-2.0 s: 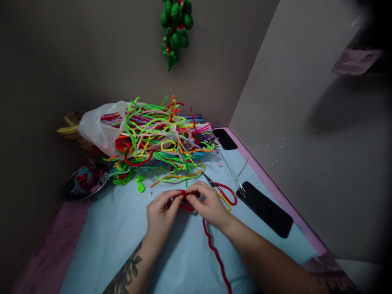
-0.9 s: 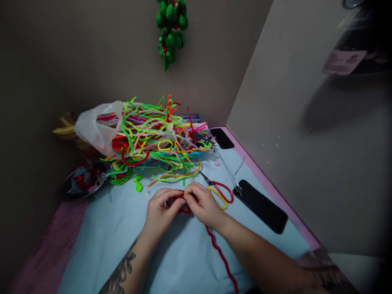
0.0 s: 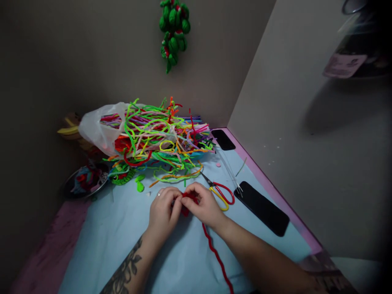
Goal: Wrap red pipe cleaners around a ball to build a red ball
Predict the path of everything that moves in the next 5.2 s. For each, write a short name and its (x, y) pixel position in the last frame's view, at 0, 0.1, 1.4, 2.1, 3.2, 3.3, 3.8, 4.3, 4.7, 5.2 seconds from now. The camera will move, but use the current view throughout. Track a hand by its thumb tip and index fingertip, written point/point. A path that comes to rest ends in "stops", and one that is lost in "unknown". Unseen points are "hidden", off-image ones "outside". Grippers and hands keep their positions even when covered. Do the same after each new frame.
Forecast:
red pipe cleaner ball with trailing strand: (187, 203) (187, 203) (185, 206) (185, 206) (185, 201) (183, 198) (182, 198) (181, 200) (182, 199) (183, 186)
left hand: (180, 198)/(181, 201) (180, 198)/(181, 201) (178, 198)/(181, 201) (178, 201)/(184, 191) (181, 202)/(184, 196) (181, 202)/(184, 197) (182, 204)/(185, 204) (181, 206)/(185, 206) (181, 200)/(175, 181) (178, 193)/(175, 176)
right hand: (181, 199)/(185, 197) (182, 198)/(185, 198) (185, 196)/(184, 200) (187, 196)/(186, 202) (188, 200)/(186, 204) (187, 201)/(187, 205) (189, 202)/(187, 207) (189, 203)/(187, 209) (189, 195)/(189, 199) (191, 194)/(189, 197)

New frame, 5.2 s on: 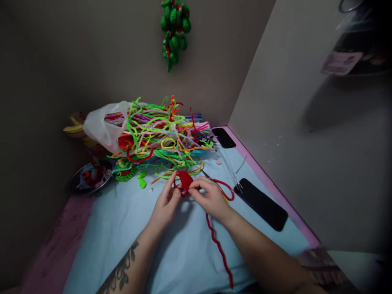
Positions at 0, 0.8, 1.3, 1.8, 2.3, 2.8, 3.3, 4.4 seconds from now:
red pipe cleaner ball with trailing strand: (184, 182) (178, 179) (177, 183) (179, 187) (176, 180) (173, 180) (153, 174) (173, 179)
left hand: (179, 188)/(176, 173) (177, 189)/(166, 171) (179, 188)/(169, 170) (182, 191)/(181, 180) (180, 190)/(175, 179) (178, 189)/(174, 181) (156, 179)/(150, 174) (170, 183)/(165, 177)
right hand: (191, 189)/(189, 192) (187, 188)/(188, 186) (186, 189)/(182, 181) (187, 190)/(185, 186) (190, 186)/(189, 188) (189, 187)/(188, 185) (196, 184)/(192, 181) (207, 169)/(207, 172)

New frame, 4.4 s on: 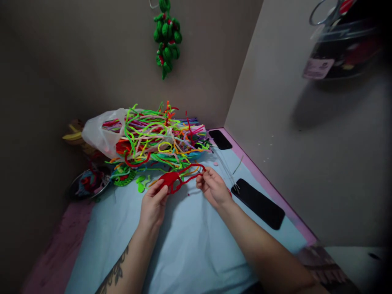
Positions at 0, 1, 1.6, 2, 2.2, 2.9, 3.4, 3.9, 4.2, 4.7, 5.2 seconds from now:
red pipe cleaner ball with trailing strand: (170, 182) (181, 186) (175, 181) (178, 181) (180, 181) (172, 180) (174, 180) (176, 182) (179, 188) (177, 185) (177, 185)
left hand: (168, 186)/(164, 180) (176, 195)/(173, 188) (165, 184)/(171, 179) (166, 185)/(178, 180) (172, 189)/(177, 179) (170, 187)/(167, 179) (174, 191)/(170, 188) (179, 194)/(173, 191) (178, 192)/(175, 182) (175, 190)/(174, 183) (181, 196)/(175, 187)
right hand: (203, 171)/(204, 174) (183, 197)/(186, 202) (174, 217)/(164, 201) (173, 216)/(171, 216) (168, 248)/(171, 245) (185, 235)/(166, 234) (182, 193)/(183, 187) (179, 193)/(183, 189) (184, 187)/(187, 191) (185, 191)/(186, 194) (186, 187)/(188, 190)

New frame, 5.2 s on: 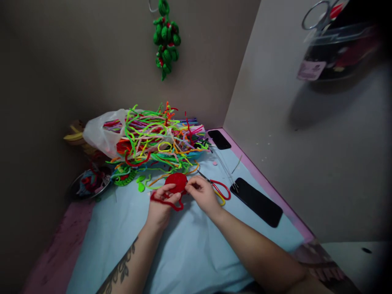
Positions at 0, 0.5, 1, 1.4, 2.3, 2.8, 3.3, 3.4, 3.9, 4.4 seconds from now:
left hand: (181, 195)/(174, 186) (180, 194)/(173, 187) (182, 195)/(177, 188) (178, 191)/(175, 181) (183, 197)/(180, 186) (174, 186)/(166, 175) (176, 187)/(171, 176) (174, 186)/(167, 176) (170, 185)/(167, 176) (171, 187)/(171, 181)
right hand: (186, 186)/(187, 189) (185, 186)/(183, 188) (184, 187)/(190, 194) (181, 193)/(184, 182) (188, 181)/(188, 185) (183, 188)/(184, 187) (182, 188)/(185, 189) (183, 186)/(185, 188) (190, 180)/(191, 183) (188, 183)/(185, 181)

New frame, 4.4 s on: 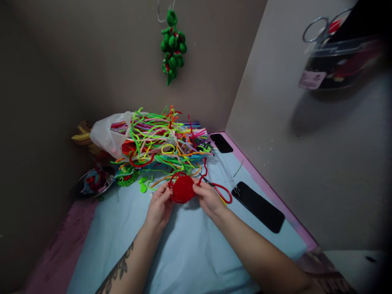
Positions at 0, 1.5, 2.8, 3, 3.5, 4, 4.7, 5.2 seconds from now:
red pipe cleaner ball with trailing strand: (183, 188) (182, 204) (181, 186) (185, 182) (180, 183) (181, 187) (179, 182) (183, 187)
left hand: (174, 188)/(174, 183) (173, 187)/(174, 178) (166, 183)/(166, 179) (174, 186)/(173, 181) (175, 187)/(174, 180) (175, 187)/(173, 178) (176, 190)/(173, 180) (180, 193)/(178, 184)
right hand: (191, 185)/(187, 183) (190, 199)/(193, 200) (191, 184)/(189, 189) (193, 181)/(193, 182) (189, 186)/(189, 187) (189, 191)/(186, 188) (193, 187)/(194, 182) (195, 183)/(197, 182)

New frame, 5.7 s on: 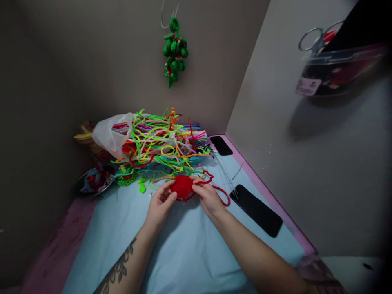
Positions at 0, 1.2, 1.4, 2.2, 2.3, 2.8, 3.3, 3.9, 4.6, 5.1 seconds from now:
red pipe cleaner ball with trailing strand: (183, 188) (180, 187) (180, 188) (179, 188) (179, 188) (180, 188) (182, 189) (165, 181) (170, 182) (177, 186)
left hand: (177, 192)/(175, 181) (181, 197)/(180, 189) (181, 197)/(181, 190) (180, 196)/(178, 189) (180, 196)/(178, 188) (179, 196)/(178, 189) (185, 198)/(182, 186) (168, 186)/(164, 179) (171, 189)/(169, 181) (179, 194)/(177, 186)
right hand: (192, 186)/(193, 186) (185, 197)/(182, 194) (186, 196)/(183, 195) (190, 192)/(190, 193) (192, 190)/(192, 191) (192, 184)/(190, 186) (189, 188)/(188, 190) (199, 178)/(198, 187) (204, 177)/(199, 176) (195, 185)/(193, 184)

